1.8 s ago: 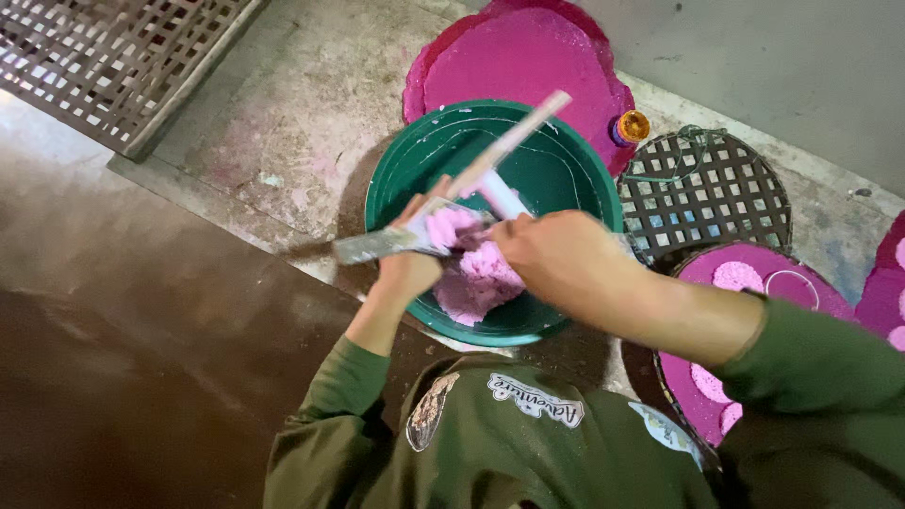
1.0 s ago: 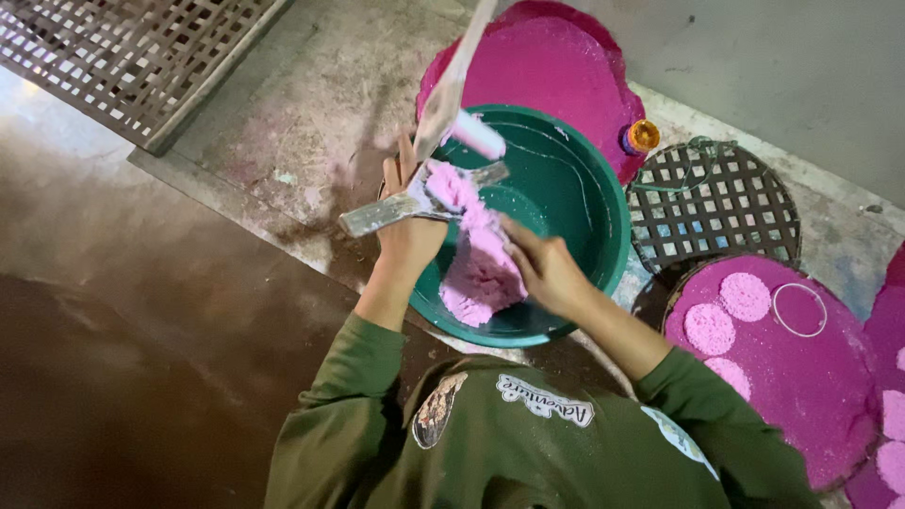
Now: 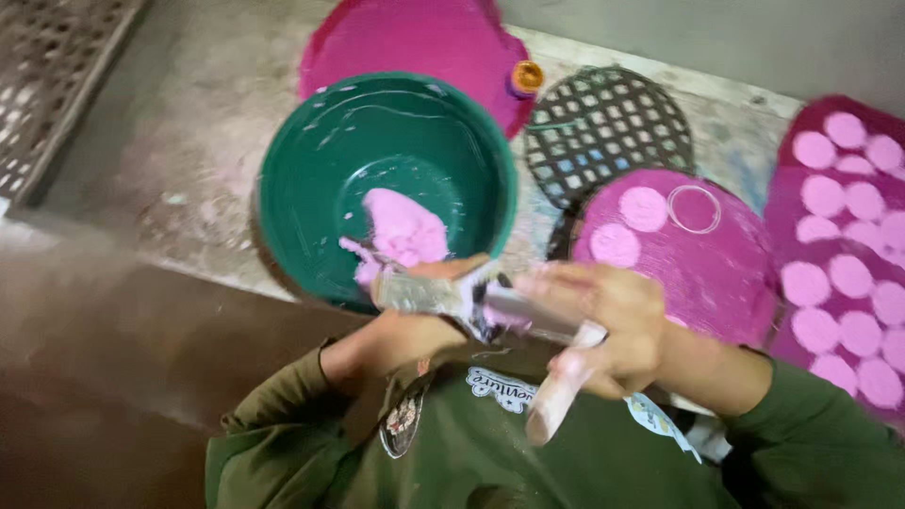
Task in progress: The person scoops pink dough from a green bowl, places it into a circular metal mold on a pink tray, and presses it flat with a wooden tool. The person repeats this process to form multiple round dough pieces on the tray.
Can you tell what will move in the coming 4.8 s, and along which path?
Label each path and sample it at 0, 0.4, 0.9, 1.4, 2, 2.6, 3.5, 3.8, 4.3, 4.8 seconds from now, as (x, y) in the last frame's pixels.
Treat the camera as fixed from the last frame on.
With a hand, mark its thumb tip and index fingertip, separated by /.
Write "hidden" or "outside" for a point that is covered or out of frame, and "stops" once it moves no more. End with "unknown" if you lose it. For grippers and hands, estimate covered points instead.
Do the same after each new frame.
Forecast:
dough press base with brass cylinder: (478, 303) (605, 310) (798, 347) (786, 305) (740, 291) (628, 299) (614, 252) (596, 239) (614, 249) (596, 237)
wooden press handle with white plunger: (568, 365) (690, 343) (849, 408) (838, 358) (804, 331) (681, 270) (646, 237) (632, 235) (649, 235) (635, 240)
small ring mold: (694, 209) (694, 209) (694, 209) (694, 209) (581, 274) (588, 270) stops
round woven tray with pink liner: (673, 262) (673, 262) (671, 289) (653, 294) (660, 277) stops
left hand: (495, 335)/(499, 292) (603, 337)/(619, 318) (630, 214)/(641, 204) (549, 272)/(549, 261) (575, 312)/(582, 294) (576, 197)/(603, 184) (562, 173)/(571, 172) (548, 155)/(564, 163) (562, 165)/(577, 165) (561, 151)/(587, 148)
right hand: (563, 358)/(560, 348) (701, 394)/(753, 271) (765, 442)/(754, 396) (755, 388)/(738, 348) (728, 370)/(717, 328) (712, 305)/(668, 331) (673, 266)/(678, 307) (653, 266)/(648, 292) (671, 265)/(672, 306) (653, 273)/(642, 283)

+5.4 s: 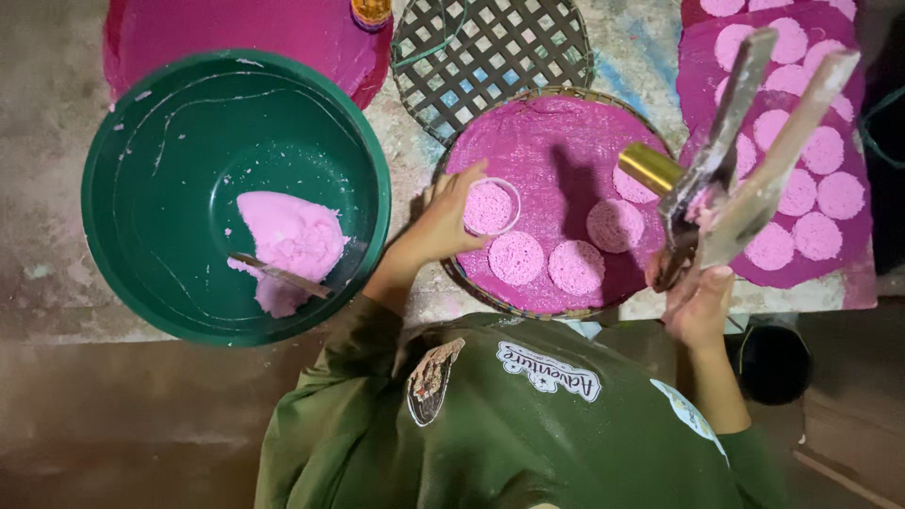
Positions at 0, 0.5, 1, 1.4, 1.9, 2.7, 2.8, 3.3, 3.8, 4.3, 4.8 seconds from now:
dough press base with brass cylinder: (690, 195) (713, 223) (683, 216) (574, 210) (488, 214) (485, 205) (486, 211) (503, 199) (554, 184) (763, 288) (676, 289)
wooden press handle with white plunger: (747, 209) (770, 247) (741, 235) (623, 215) (512, 187) (506, 182) (507, 188) (523, 174) (592, 188) (803, 300) (712, 302)
small ring mold: (491, 206) (512, 156) (505, 202) (503, 219) (503, 219) (503, 219) (503, 219) (503, 219) (502, 218) (524, 207) (574, 219)
round woven tray with pink liner: (554, 205) (566, 212) stops
left hand: (492, 242)/(486, 160) (456, 180)/(447, 148) (488, 234)/(495, 228) (488, 192)/(484, 143) (380, 123)/(410, 142) (387, 117)/(408, 135) (395, 123)/(412, 141) (410, 111)/(427, 127) (490, 211)/(494, 157) (507, 244)/(539, 175) (581, 278)/(637, 223)
right hand: (732, 272)/(679, 243) (748, 300)/(698, 264) (722, 298)/(671, 254) (639, 268)/(613, 286) (548, 205)/(567, 238) (538, 204)/(550, 212) (539, 205)/(556, 224) (555, 192)/(566, 209) (634, 238)/(602, 222) (783, 354)/(729, 322) (693, 363)/(689, 347)

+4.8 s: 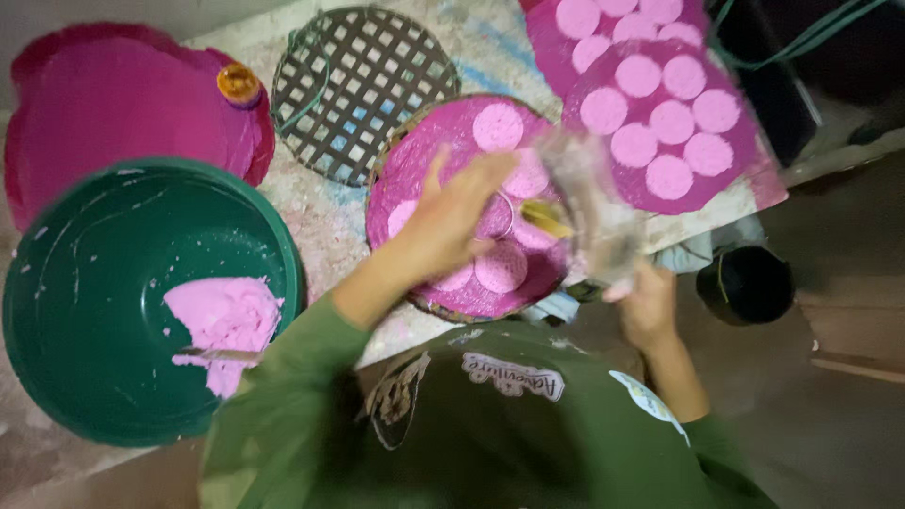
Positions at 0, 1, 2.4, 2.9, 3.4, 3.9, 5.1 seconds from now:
dough press base with brass cylinder: (573, 226) (5, 434) (51, 387) (96, 355) (26, 361) (50, 311) (68, 348)
wooden press handle with white plunger: (605, 226) (245, 378) outside (75, 277) outside outside outside
thin dough spatula: (221, 355) hidden (262, 331) (142, 287) (32, 313) (136, 284) (194, 315)
left hand: (485, 245)/(506, 178) (114, 427)/(133, 397) (69, 344)/(1, 346) (117, 342)/(52, 314) (50, 329)/outside (73, 304)/outside (139, 350)/(141, 327)
right hand: (604, 285)/(607, 275) (258, 320)/(245, 289) (285, 305)/(259, 309) (133, 281)/(141, 263) (50, 317)/(6, 310) (130, 296)/(91, 282) (56, 298)/(22, 283)

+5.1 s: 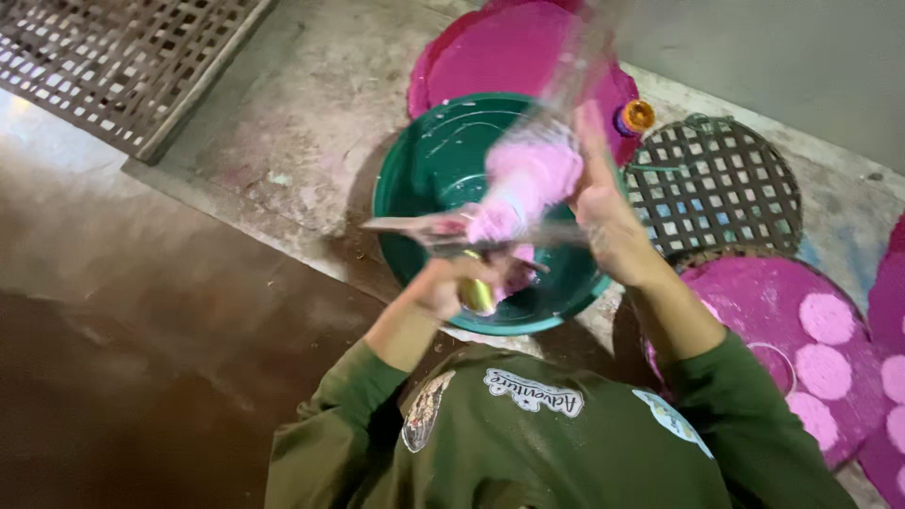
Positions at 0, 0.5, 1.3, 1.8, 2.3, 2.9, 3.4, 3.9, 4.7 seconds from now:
dough press base with brass cylinder: (474, 240) (635, 335) (903, 459) (838, 433) (827, 430) (800, 409) (823, 412) outside outside
wooden press handle with white plunger: (544, 148) (785, 440) outside (898, 439) (875, 432) (846, 407) (866, 414) outside outside
small ring mold: (766, 372) (766, 372) (766, 372) (766, 372) (766, 372) (766, 372) (766, 372) (769, 409) (776, 354)
left hand: (487, 275)/(498, 260) (663, 378)/(643, 335) outside (805, 304)/(822, 311) (794, 310)/(805, 316) (784, 288)/(794, 296) (812, 290)/(817, 303) (750, 400)/(800, 366) (744, 376)/(794, 327)
right hand: (548, 223)/(520, 188) (755, 456)/(803, 424) outside outside outside (876, 447)/(843, 504) (882, 455)/(858, 501) outside outside

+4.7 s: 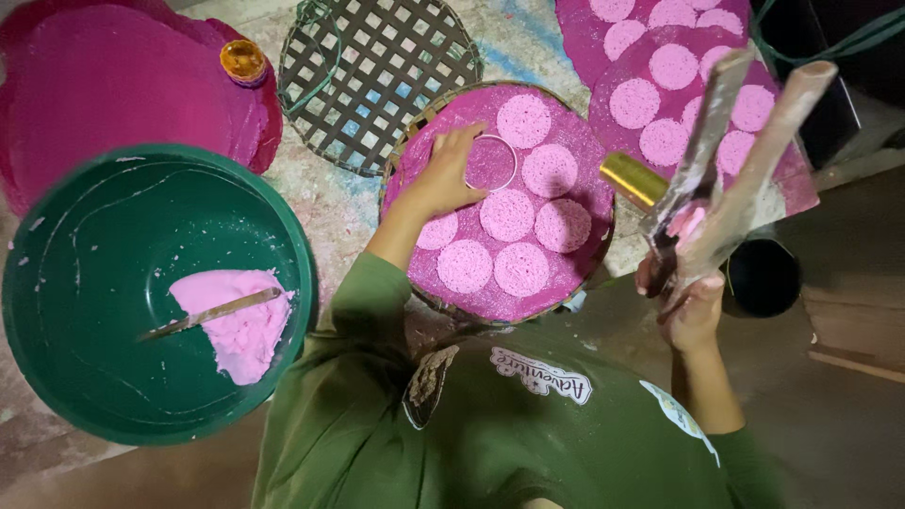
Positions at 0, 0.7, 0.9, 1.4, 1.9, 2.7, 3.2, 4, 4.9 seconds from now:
dough press base with brass cylinder: (673, 209) (475, 155) (474, 167) (469, 142) (504, 102) (269, 431) (38, 389) (65, 390) (128, 342)
wooden press handle with white plunger: (724, 223) (492, 129) (490, 139) (485, 120) (541, 73) (331, 483) outside outside (97, 256)
thin dough spatula: (211, 314) (211, 314) (211, 314) (211, 314) (211, 314) (211, 314) (211, 314) (209, 306) (148, 282)
left hand: (485, 198)/(484, 126) (347, 77)/(385, 95) (356, 90)/(389, 109) (357, 61)/(384, 83) (449, 61)/(483, 64) (262, 456)/(278, 449) (104, 370)/(103, 360) (82, 356)/(23, 362) (157, 334)/(64, 296)
right hand: (719, 290)/(665, 250) (524, 139)/(551, 164) (519, 147)/(551, 178) (516, 136)/(540, 143) (582, 117)/(587, 97) (354, 465)/(368, 398) (87, 275)/(37, 267) (238, 295)/(249, 291) (176, 263)/(172, 247)

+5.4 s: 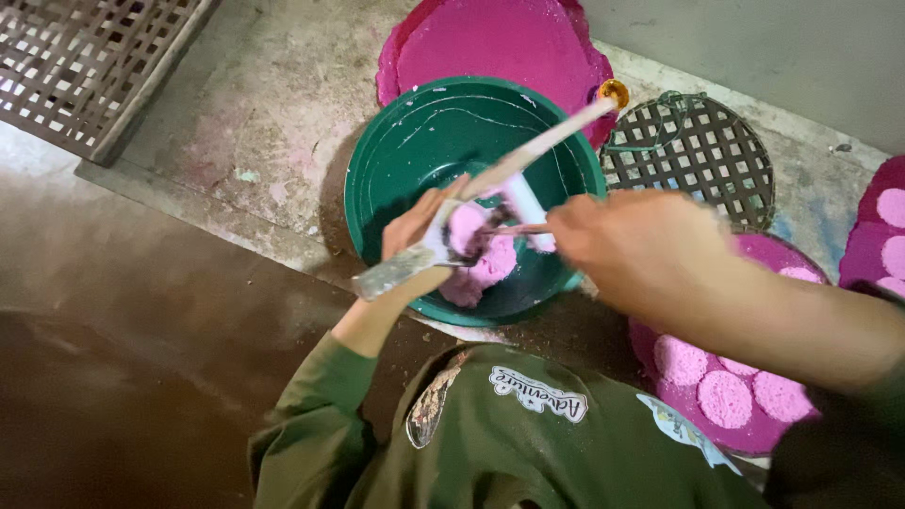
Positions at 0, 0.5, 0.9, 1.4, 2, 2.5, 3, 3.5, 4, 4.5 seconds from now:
dough press base with brass cylinder: (455, 235) (441, 220) (444, 221) (453, 222) (444, 213) (400, 186) (475, 230) (606, 345) (711, 340) (871, 404)
wooden press handle with white plunger: (502, 170) (492, 147) (493, 158) (510, 150) (478, 131) (397, 98) (547, 135) (703, 412) (802, 376) outside
thin dough spatula: (515, 229) (513, 198) (497, 222) (472, 233) (473, 225) (455, 220) (452, 246) (450, 269) stops
round woven tray with pink liner: (735, 344) (735, 344) (735, 344) (735, 344) (735, 344) (735, 344) (735, 344) (735, 344) (735, 344) (714, 358)
left hand: (468, 227)/(462, 179) (456, 224)/(444, 164) (469, 232)/(464, 187) (477, 236)/(466, 162) (467, 218)/(439, 150) (404, 175)/(377, 139) (489, 267)/(505, 257) (615, 367)/(611, 336) (696, 364)/(711, 337) (670, 273)/(681, 256)
right hand: (583, 242)/(568, 229) (628, 229)/(604, 210) (557, 241)/(543, 224) (496, 222)/(483, 193) (515, 231)/(506, 209) (488, 240)/(468, 206) (558, 207)/(573, 128) (697, 413)/(732, 410) (813, 460)/(739, 391) outside/(843, 453)

